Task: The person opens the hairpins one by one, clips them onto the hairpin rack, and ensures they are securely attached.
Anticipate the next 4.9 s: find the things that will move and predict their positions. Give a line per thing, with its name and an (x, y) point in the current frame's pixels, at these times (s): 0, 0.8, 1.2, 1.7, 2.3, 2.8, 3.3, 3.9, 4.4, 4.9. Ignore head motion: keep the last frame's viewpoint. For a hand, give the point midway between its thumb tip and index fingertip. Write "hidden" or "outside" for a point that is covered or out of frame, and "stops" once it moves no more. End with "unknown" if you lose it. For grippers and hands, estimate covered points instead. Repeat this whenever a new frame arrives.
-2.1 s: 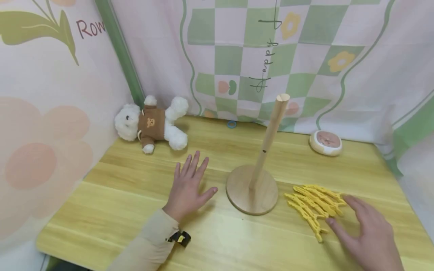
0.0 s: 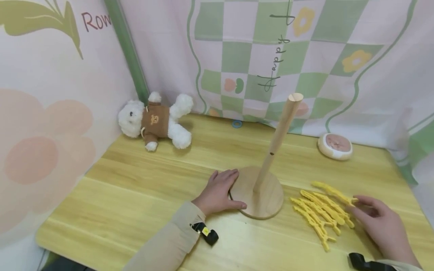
yellow hairpin: (334, 193) (316, 191) (303, 192) (290, 194) (281, 196) stops
right hand: (360, 202) (338, 205) (326, 206) (313, 207) (302, 206) stops

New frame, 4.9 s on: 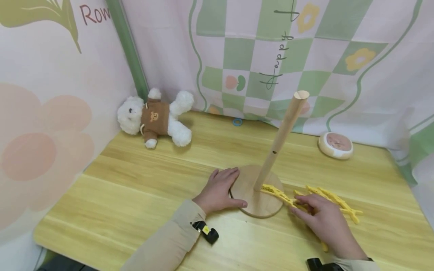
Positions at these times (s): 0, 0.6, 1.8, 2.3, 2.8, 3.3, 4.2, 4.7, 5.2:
yellow hairpin: (279, 195) (274, 194) (269, 192) (268, 192) (267, 192) (268, 192) (272, 192) (269, 192) (268, 191)
right hand: (300, 204) (293, 203) (288, 202) (287, 202) (287, 201) (287, 199) (294, 201) (291, 202) (290, 201)

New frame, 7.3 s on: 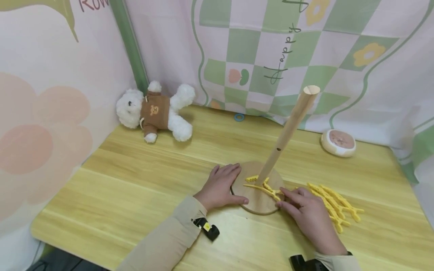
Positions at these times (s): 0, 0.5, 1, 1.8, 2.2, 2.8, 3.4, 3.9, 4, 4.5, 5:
right hand: (287, 196) (285, 195) (286, 193) (287, 193) (287, 195) (288, 197) (288, 198) (288, 197) (290, 196) (313, 195) (335, 197)

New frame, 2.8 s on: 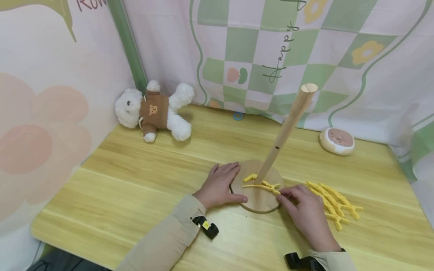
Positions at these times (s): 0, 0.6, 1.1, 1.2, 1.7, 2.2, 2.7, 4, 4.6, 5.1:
yellow hairpin: (337, 195) (337, 195) (337, 195) (337, 195) (337, 195) (337, 195) (337, 195) (349, 195) (324, 189) (306, 189)
right hand: (287, 196) (287, 196) (287, 195) (289, 194) (311, 193) (334, 195) (356, 200) (374, 206) (343, 201) (325, 200)

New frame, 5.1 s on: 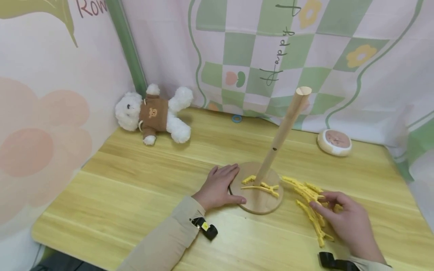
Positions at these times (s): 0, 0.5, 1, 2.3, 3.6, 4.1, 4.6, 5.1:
yellow hairpin: (303, 189) (290, 190) (283, 191) (273, 190) stops
right hand: (323, 200) (310, 201) (304, 202) (292, 199) (298, 198) stops

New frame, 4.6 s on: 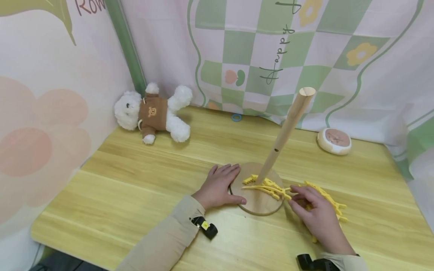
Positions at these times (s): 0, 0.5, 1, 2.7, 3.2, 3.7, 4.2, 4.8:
yellow hairpin: (273, 187) (274, 188) (273, 187) (269, 186) (266, 186) stops
right hand: (297, 195) (298, 193) (299, 193) (295, 191) (292, 192) stops

